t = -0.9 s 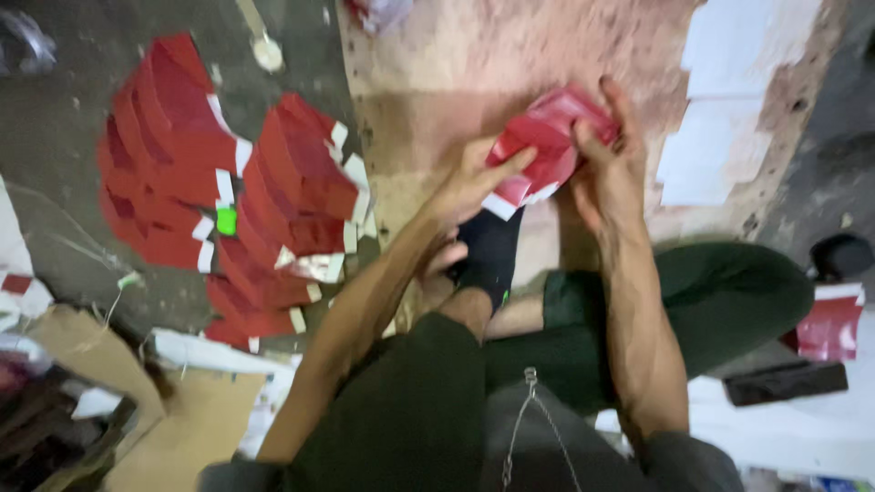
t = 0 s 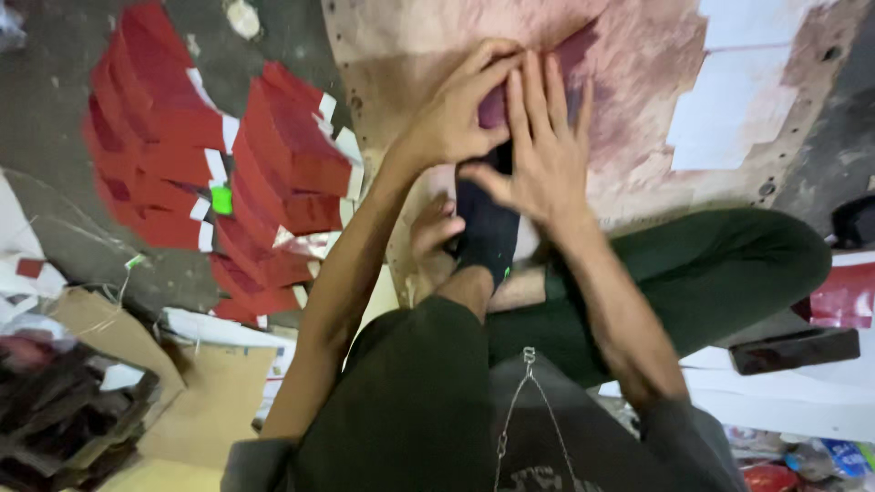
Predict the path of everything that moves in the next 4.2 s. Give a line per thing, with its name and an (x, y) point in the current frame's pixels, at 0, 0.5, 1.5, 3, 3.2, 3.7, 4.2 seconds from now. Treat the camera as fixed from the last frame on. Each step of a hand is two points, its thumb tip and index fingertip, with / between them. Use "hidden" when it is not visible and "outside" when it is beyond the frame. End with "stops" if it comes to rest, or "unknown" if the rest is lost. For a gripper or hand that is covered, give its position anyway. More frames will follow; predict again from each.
red glossy cardboard box blanks with white tabs: (536, 85) (511, 83) (520, 123) (483, 67) (503, 63) (497, 119) (482, 123)
left hand: (503, 147)/(511, 78) (526, 136)/(491, 60) (499, 128)/(509, 82) (491, 89)/(471, 82) (489, 79)/(475, 65) (482, 133)/(486, 102) (484, 119)/(495, 111)
right hand: (460, 194)/(513, 97) (549, 163)/(580, 73) (533, 129)/(558, 61) (457, 139)/(515, 56) (438, 192)/(495, 98) (522, 120)/(536, 73) (511, 101)/(533, 44)

